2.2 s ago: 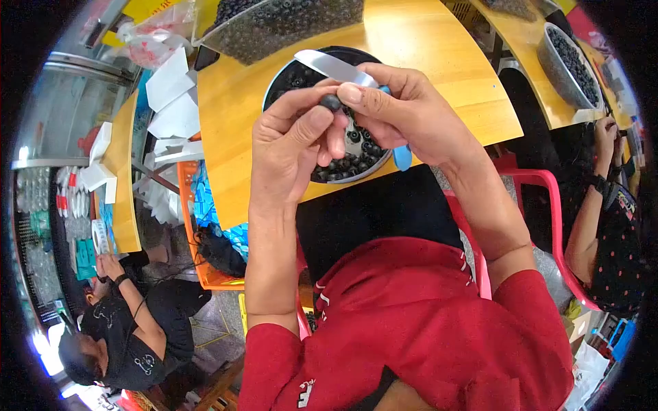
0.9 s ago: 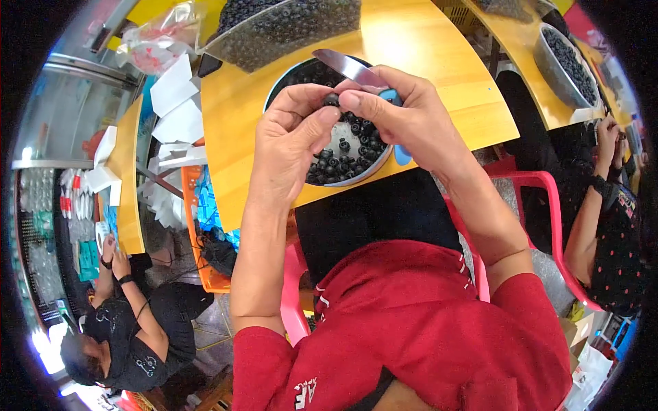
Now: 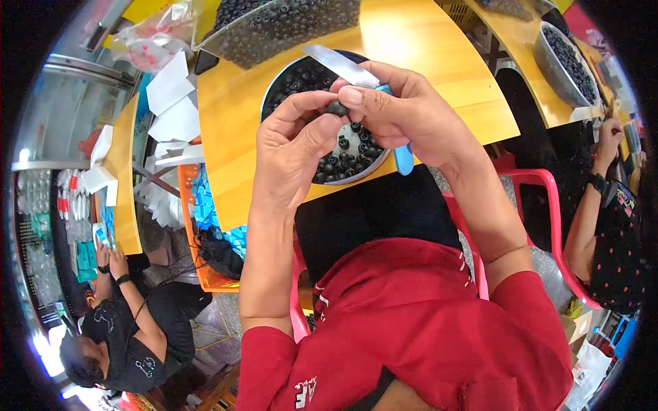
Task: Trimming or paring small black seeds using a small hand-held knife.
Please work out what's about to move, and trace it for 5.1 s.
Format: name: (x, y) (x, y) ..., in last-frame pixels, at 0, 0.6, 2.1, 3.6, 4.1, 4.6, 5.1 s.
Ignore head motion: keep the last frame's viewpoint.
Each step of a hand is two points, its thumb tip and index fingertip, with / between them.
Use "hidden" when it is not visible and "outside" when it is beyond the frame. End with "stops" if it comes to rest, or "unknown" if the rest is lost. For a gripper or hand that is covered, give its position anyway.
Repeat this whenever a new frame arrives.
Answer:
small knife with blue handle: (372, 85) (354, 97) (355, 91) (369, 85) (399, 72) (416, 71) (386, 83)
small black seed: (336, 108) (328, 106) (326, 99) (325, 95) (281, 99) hidden hidden
left hand: (333, 119)/(332, 97) (331, 112)/(327, 95) (321, 106)/(321, 88) (319, 107)/(322, 84) (263, 86)/(288, 79) (345, 142)/(332, 134) (318, 99)/(329, 88)
right hand: (349, 92)/(336, 90) (354, 101)/(326, 85) (360, 84)/(344, 109) (348, 94)/(333, 93) (374, 77)/(353, 69) (394, 74)/(371, 65) (357, 103)/(344, 79)

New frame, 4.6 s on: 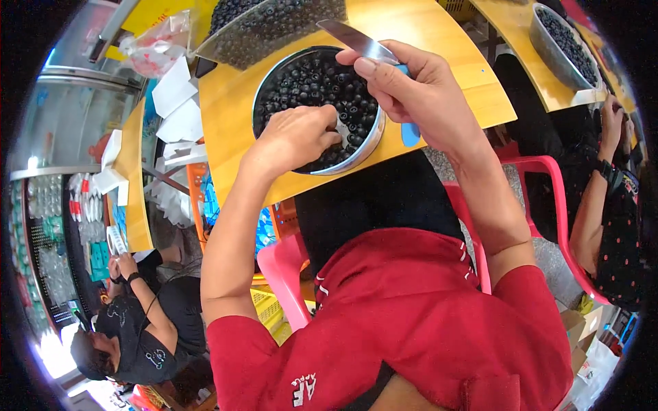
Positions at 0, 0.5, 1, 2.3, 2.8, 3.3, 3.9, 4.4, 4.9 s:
small knife with blue handle: (389, 59) (357, 73) (352, 72) (325, 86) (324, 82) (319, 82) (325, 77) (335, 84) (332, 81)
left hand: (337, 134)/(324, 127) (294, 94)/(306, 84) (309, 100)/(310, 77) (292, 107)/(291, 86) (295, 100)/(294, 81) (292, 103)/(294, 85) (292, 101)/(295, 79) (308, 104)/(308, 85) (297, 98)/(303, 78)
right hand: (365, 64)/(345, 58) (329, 94)/(319, 73) (323, 87)/(320, 80) (324, 81)/(305, 86) (322, 77)/(307, 89) (318, 81)/(310, 97) (326, 76)/(306, 83) (327, 79)/(309, 83) (330, 74)/(303, 75)

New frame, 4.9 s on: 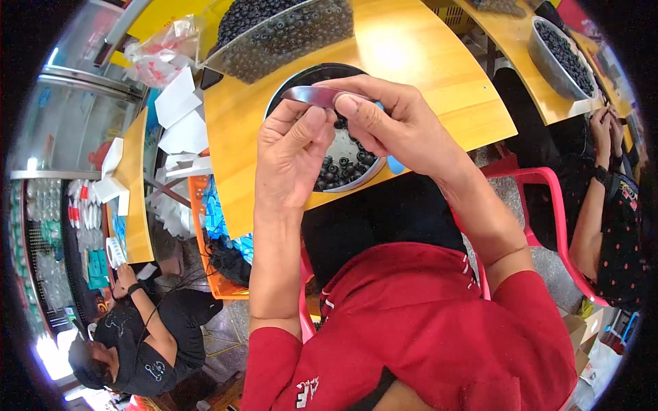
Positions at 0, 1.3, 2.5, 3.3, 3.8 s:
small knife with blue handle: (347, 101) (354, 87) (329, 89) (320, 90) (324, 94)
small black seed: (320, 107) (324, 99) (307, 99) (296, 93) (292, 89)
left hand: (312, 117)/(317, 96) (327, 112)/(317, 90) (300, 109)/(300, 90) (295, 102)/(293, 82) (295, 98)/(285, 73)
right hand: (347, 94)/(318, 93) (338, 85)/(333, 100) (328, 89)/(307, 85) (319, 89)/(299, 95) (320, 90)/(305, 84)

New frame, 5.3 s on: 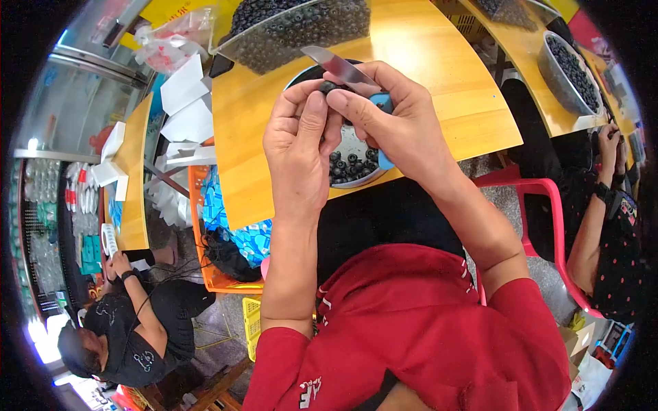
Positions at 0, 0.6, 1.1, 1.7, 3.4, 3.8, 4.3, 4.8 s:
small knife with blue handle: (368, 88) (366, 86) (362, 86) (358, 90) (370, 81) (366, 90) (366, 95) (358, 98)
small black seed: (327, 89) (328, 90) (338, 102) (339, 104) (343, 104) (347, 103) (345, 107) (337, 109)
left hand: (316, 94)/(325, 84) (328, 98)/(335, 78) (337, 112)/(342, 91) (337, 113)/(341, 96) (345, 114)/(346, 94) (347, 114)/(350, 102) (342, 117)/(343, 103) (333, 117)/(338, 101)
right hand: (337, 98)/(334, 78) (342, 95)/(338, 79) (352, 91)/(338, 85) (354, 94)/(334, 90) (353, 89)/(339, 88) (366, 91)/(342, 78) (366, 98)/(345, 89) (358, 101)/(335, 89)

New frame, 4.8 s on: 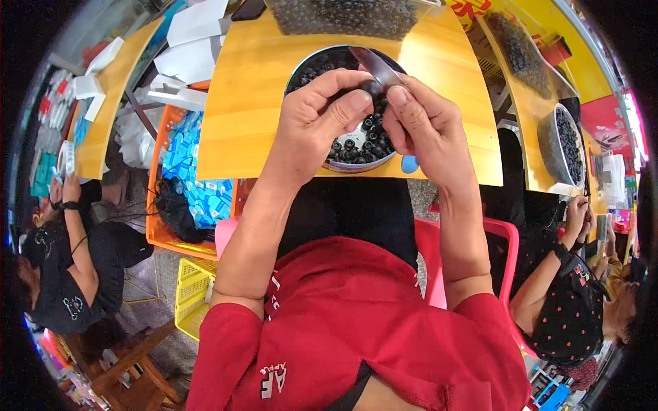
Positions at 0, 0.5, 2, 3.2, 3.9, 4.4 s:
small knife with blue handle: (394, 87) (398, 80) (445, 74) (411, 92) (415, 87) (418, 89)
left hand: (363, 95)/(372, 83) (362, 92)/(372, 76) (268, 152)/(271, 147) (377, 106)/(377, 87) (382, 101)/(383, 82) (377, 100)/(380, 78)
right hand: (397, 90)/(373, 71) (388, 87)/(367, 74) (446, 73)/(426, 63) (394, 90)/(384, 87) (406, 87)/(392, 86) (401, 86)/(392, 87)

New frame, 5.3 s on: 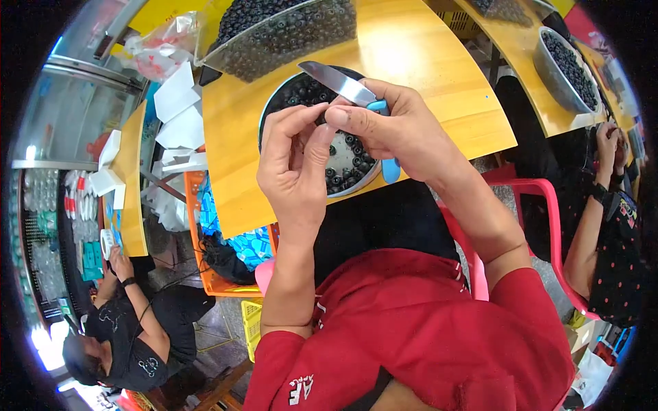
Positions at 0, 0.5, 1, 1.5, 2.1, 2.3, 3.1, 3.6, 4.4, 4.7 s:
small knife with blue handle: (366, 100) (365, 99) (341, 117) (340, 109) (340, 110) (344, 107) (345, 105) (343, 107) (368, 100) (346, 110)
small black seed: (323, 118) (323, 120) (314, 125) (317, 121) (309, 119) (312, 114) (312, 113) (309, 117) (323, 118) (316, 116)
left hand: (328, 130)/(320, 110) (324, 131)/(320, 111) (315, 132)/(314, 115) (308, 132)/(311, 108) (301, 130)/(304, 105) (304, 124)/(310, 103) (304, 122)/(308, 101) (300, 126)/(308, 103) (315, 129)/(322, 103) (307, 124)/(310, 102)
right hand: (334, 111)/(332, 111) (341, 110)/(335, 115) (342, 115)/(310, 102) (344, 104)/(319, 120) (343, 105)/(313, 112) (348, 103)/(318, 117) (346, 100)/(337, 128) (346, 105)/(322, 116) (343, 108)/(324, 101) (348, 114)/(317, 94)

